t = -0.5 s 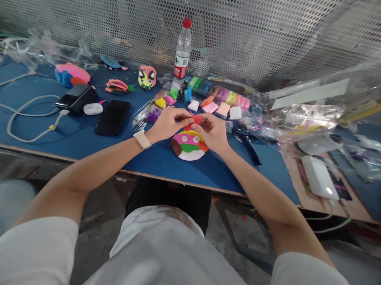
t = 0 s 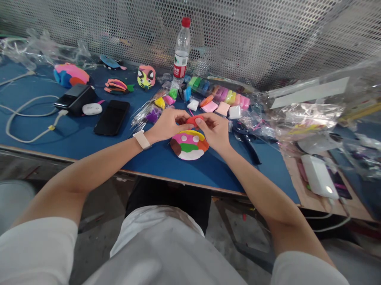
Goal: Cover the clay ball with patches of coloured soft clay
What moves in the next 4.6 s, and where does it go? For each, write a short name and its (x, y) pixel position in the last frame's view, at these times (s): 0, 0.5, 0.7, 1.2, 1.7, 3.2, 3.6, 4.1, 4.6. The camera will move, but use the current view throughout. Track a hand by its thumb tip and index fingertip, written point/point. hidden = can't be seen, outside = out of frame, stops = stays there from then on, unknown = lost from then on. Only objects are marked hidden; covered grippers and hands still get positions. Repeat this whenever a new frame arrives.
left hand: (198, 127)/(192, 125) (200, 125)/(189, 128) (199, 120)/(188, 127) (199, 123)/(183, 130) (199, 128)/(186, 132) (196, 125)/(187, 128) (200, 122)/(181, 129) (197, 132)/(190, 130) (198, 121)/(187, 128)

